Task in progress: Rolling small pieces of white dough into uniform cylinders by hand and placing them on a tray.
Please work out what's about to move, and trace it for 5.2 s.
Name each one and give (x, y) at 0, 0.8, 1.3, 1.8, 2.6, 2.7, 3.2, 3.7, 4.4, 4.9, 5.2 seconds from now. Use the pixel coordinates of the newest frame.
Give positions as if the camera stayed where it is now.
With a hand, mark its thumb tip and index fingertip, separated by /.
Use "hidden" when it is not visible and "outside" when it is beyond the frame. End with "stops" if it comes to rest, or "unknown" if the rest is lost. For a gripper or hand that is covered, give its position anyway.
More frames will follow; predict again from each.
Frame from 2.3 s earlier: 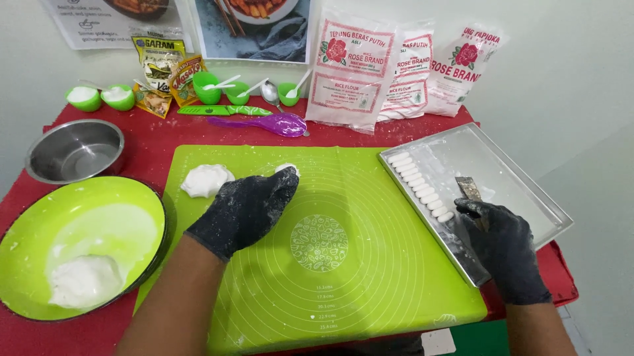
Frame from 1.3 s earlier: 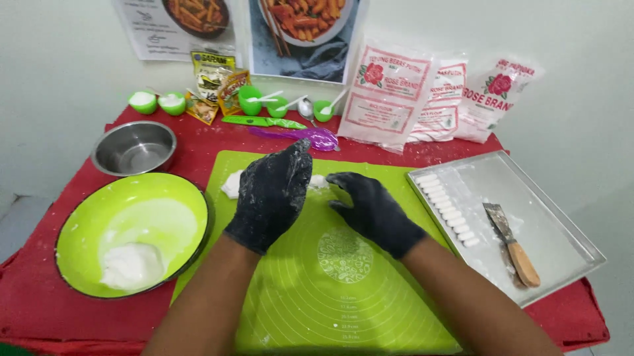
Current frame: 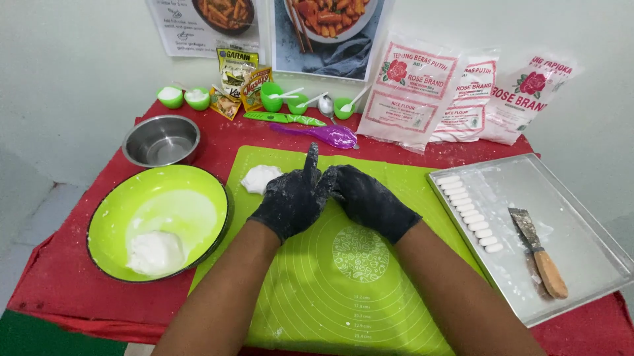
small white dough piece: hidden (347, 180) (348, 177) (348, 177) (348, 177) (347, 174) hidden hidden (335, 176) (332, 197) (333, 184)
left hand: (330, 187)/(318, 171) (336, 182)/(325, 156) (341, 179)/(326, 158) (335, 179)/(332, 150) (337, 183)/(337, 159) (336, 183)/(338, 157) (333, 180)/(335, 156) (327, 170)/(318, 145) (324, 176)/(329, 150) (334, 177)/(330, 146) (330, 180)/(331, 153)
right hand: (327, 194)/(327, 177) (352, 179)/(349, 170) (354, 184)/(351, 166) (344, 186)/(342, 176) (345, 176)/(345, 170) (348, 172)/(346, 164) (348, 181)/(348, 177) (327, 179)/(328, 171) (335, 175)/(333, 169) (330, 199)/(331, 191) (336, 186)/(331, 173)

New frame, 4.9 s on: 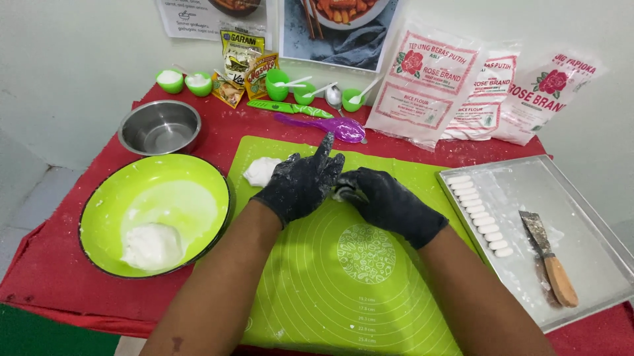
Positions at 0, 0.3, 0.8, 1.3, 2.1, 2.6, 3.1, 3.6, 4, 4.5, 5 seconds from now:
small white dough piece: (339, 195) (340, 180) (339, 186) (335, 192) (328, 201) (325, 208) (322, 215) hidden hidden hidden (373, 190)
left hand: (342, 174)/(339, 140) (338, 177)/(340, 148) (340, 173)/(339, 143) (325, 170)/(335, 149) (337, 174)/(332, 142) (337, 177)/(338, 147) (330, 179)/(335, 146) (353, 181)/(348, 154) (352, 179)/(346, 148) stops
right hand: (338, 196)/(338, 188) (343, 183)/(338, 169) (339, 188)/(342, 182) (336, 171)/(337, 163) (329, 202)/(327, 189) (329, 188)/(328, 173) (315, 220)/(314, 200) (337, 206)/(338, 191) (327, 204)/(329, 186) (332, 209)/(333, 200) (365, 193)/(361, 183)

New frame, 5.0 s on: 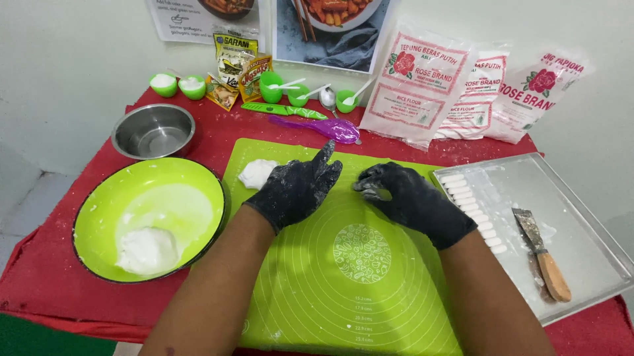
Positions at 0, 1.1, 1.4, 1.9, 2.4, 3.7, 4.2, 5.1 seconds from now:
small white dough piece: (369, 191) (378, 205) (372, 172) (372, 171) (371, 171) (358, 166) (357, 164) (360, 170)
left hand: (346, 178)/(340, 149) (346, 186)/(340, 158) (353, 185)/(345, 157) (355, 182)/(345, 154) (354, 181)/(344, 158) (357, 173)/(355, 148) (364, 175)/(355, 154) (359, 179)/(358, 163)
right hand: (360, 194)/(356, 184) (373, 211)/(370, 194) (373, 177)/(370, 161) (356, 176)/(355, 168) (368, 174)/(371, 166) (354, 182)/(359, 156) (358, 177)/(364, 152) (356, 178)/(361, 158)

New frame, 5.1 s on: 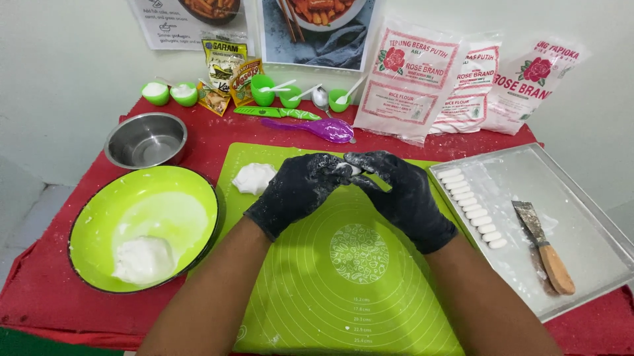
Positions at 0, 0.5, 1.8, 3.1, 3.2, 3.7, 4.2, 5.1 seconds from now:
small white dough piece: (350, 169) (343, 167) (375, 155) (349, 178) (352, 176) (359, 189) hidden hidden
small white dough piece: hidden hidden (337, 155) (322, 154) (325, 159) (324, 176) (317, 173) (317, 173)
left hand: (350, 179)/(348, 162) (350, 168)/(347, 155) (343, 158)/(341, 141) (329, 159)/(325, 141) (332, 164)/(328, 147) (332, 178)/(329, 153) (356, 213)/(359, 202) (363, 220)/(363, 198)
right hand: (346, 178)/(349, 157) (347, 184)/(351, 161) (365, 162)/(371, 139) (349, 180)/(345, 171) (354, 177)/(348, 170) (352, 194)/(352, 185) (370, 217)/(376, 208) (400, 254)/(404, 248)

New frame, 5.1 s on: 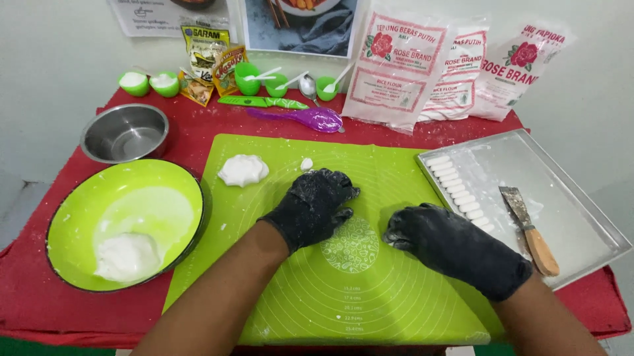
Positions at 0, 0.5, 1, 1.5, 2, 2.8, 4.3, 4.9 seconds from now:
small white dough piece: hidden hidden hidden (369, 248) hidden hidden (365, 212) (369, 206)
left hand: (354, 210)/(353, 188) (350, 212)/(357, 190) (348, 212)/(356, 191) (344, 208)/(354, 193) (349, 206)/(350, 197) (340, 205)/(346, 188) (343, 208)/(349, 194) (345, 211)/(350, 196)
right hand: (391, 243)/(395, 237) (398, 272)/(395, 262) (378, 261)/(367, 251) (378, 253)/(363, 241) (367, 255)/(366, 244) (359, 241)/(350, 232) (355, 221)/(354, 211) (362, 212)/(364, 199)

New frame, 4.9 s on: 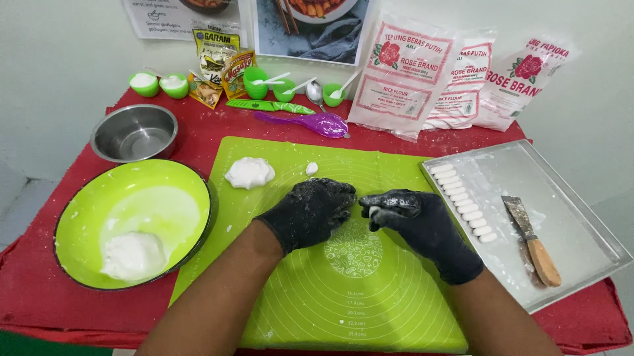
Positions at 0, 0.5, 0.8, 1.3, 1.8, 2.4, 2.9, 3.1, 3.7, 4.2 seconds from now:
small white dough piece: (374, 211) (373, 211) (374, 203) (376, 199) (364, 218) (361, 229) (358, 238) hidden hidden hidden
left hand: (350, 215)/(354, 201) (352, 218)/(357, 200) (345, 188)/(347, 172) (336, 170)/(336, 151) (334, 208)/(330, 204) (340, 207)/(333, 203) (342, 205)/(337, 201) (341, 205)/(339, 201) (340, 205)/(334, 204) (338, 204)/(333, 205)
right hand: (367, 217)/(369, 204) (363, 217)/(362, 204) (369, 209)/(367, 194) (367, 203)/(360, 194) (355, 222)/(351, 212) (355, 229)/(351, 221) (354, 239)/(354, 230) (352, 267)/(355, 255) (339, 243)/(335, 230) (329, 267)/(333, 246)

